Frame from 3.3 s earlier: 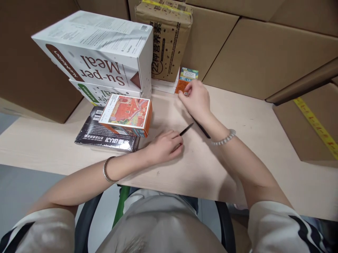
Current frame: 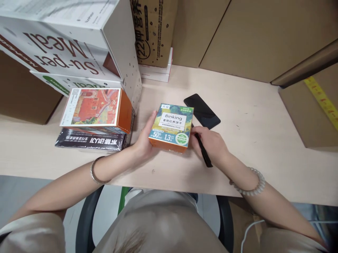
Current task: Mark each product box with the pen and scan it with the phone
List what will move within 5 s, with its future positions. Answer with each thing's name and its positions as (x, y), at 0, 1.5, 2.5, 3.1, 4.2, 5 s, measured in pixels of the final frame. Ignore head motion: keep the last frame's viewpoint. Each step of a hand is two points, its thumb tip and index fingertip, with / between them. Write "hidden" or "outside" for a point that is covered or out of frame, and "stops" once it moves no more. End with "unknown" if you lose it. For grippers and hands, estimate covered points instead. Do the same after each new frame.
black pen: (203, 148) (224, 139) (248, 139) (265, 133) (270, 165) (239, 176)
orange Binking biscuit box: (172, 127) (185, 127) (192, 136) (186, 138) (184, 146) (178, 133)
left hand: (156, 108)/(175, 120) (183, 156)/(170, 107) (177, 147)/(169, 135) (178, 145)/(172, 113) (174, 121)/(185, 121) (174, 116)/(184, 115)
right hand: (193, 134)/(186, 133) (208, 123)/(195, 118) (233, 124)/(225, 122) (266, 115)/(231, 117) (215, 144)/(218, 140) (203, 147)/(207, 160)

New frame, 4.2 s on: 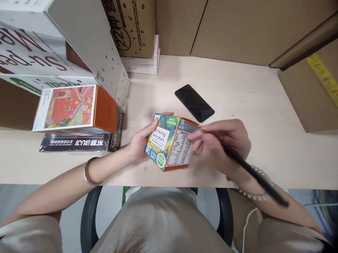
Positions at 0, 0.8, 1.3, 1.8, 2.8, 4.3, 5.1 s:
black pen: (243, 163) (222, 175) (206, 168) (224, 143) (223, 139) (251, 176) (254, 177)
orange Binking biscuit box: (172, 142) (165, 129) (174, 132) (180, 140) (174, 142) stops
left hand: (160, 117)/(174, 116) (157, 111)/(173, 109) (180, 159)/(164, 111) (179, 179)/(164, 112) (163, 141)/(170, 109) (178, 144)/(170, 120) (176, 140)/(168, 118)
right hand: (201, 138)/(203, 134) (190, 142)/(196, 155) (168, 158)/(173, 128) (190, 138)/(171, 130) (189, 135)/(170, 136) (193, 141)/(192, 150) (198, 136)/(202, 141)

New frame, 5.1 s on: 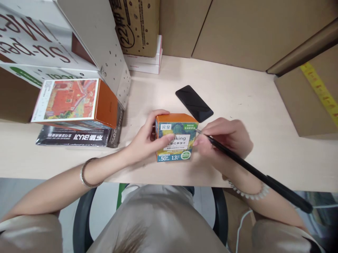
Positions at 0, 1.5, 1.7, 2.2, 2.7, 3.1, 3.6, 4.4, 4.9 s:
black smartphone: (194, 103) (195, 104) (196, 108) (198, 99) (187, 114) (185, 121) (186, 122) (190, 117) (189, 117)
black pen: (252, 170) (178, 147) stops
orange Binking biscuit box: (176, 138) (156, 110) (155, 108) (153, 103) (153, 101) (155, 95) (157, 94) (158, 100) (158, 100)
left hand: (176, 137)/(168, 115) (145, 100)/(150, 97) (144, 100)/(154, 98) (153, 108)/(131, 83) (152, 105)/(134, 86) (152, 104)/(136, 85) (154, 103)/(138, 83) (160, 116)/(142, 86) (160, 115)/(142, 86)
right hand: (197, 133)/(201, 138) (191, 116)/(197, 105) (193, 121)/(200, 106) (188, 121)/(207, 92) (182, 137)/(203, 104) (181, 143)/(205, 111) (181, 146)/(204, 110) (184, 142)/(205, 105) (183, 142)/(204, 105)

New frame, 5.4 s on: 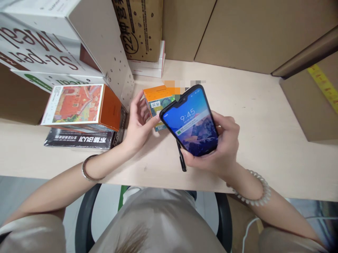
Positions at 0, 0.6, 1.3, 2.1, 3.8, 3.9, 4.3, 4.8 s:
black smartphone: (190, 122) (201, 107) (199, 102) (192, 111) (174, 109) stops
orange Binking biscuit box: (160, 104) (163, 108) (164, 109) (161, 106) (27, 84) (30, 77) stops
printed brown carton with yellow tape: (140, 30) (140, 30) (140, 30) (140, 30) (140, 30) (140, 30) (140, 30) (135, 2)
left hand: (163, 119)/(145, 90) (162, 118)/(144, 91) (166, 124)/(148, 95) (157, 112)/(143, 105) unknown
right hand: (184, 147)/(205, 112) (188, 132)/(208, 100) (192, 120)/(206, 99) (186, 124)/(196, 102) (77, 120)/(102, 102) (118, 97)/(130, 88) (150, 56)/(173, 18) (142, 38)/(153, 13)

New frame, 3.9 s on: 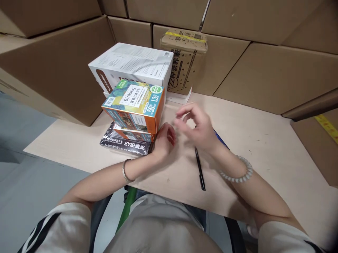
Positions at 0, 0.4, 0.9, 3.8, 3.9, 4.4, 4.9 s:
printed brown carton with yellow tape: (184, 61) (184, 61) (182, 59) (204, 107) (202, 106) (202, 109) (203, 111)
left hand: (167, 119)/(173, 134) (171, 119)/(174, 137) (176, 126)/(174, 136) (176, 114)/(181, 115) (173, 114)/(180, 114) (171, 115)/(182, 115) (171, 115)/(183, 115)
right hand: (172, 118)/(177, 113) (183, 89)/(205, 69) (181, 78)/(189, 63) unknown

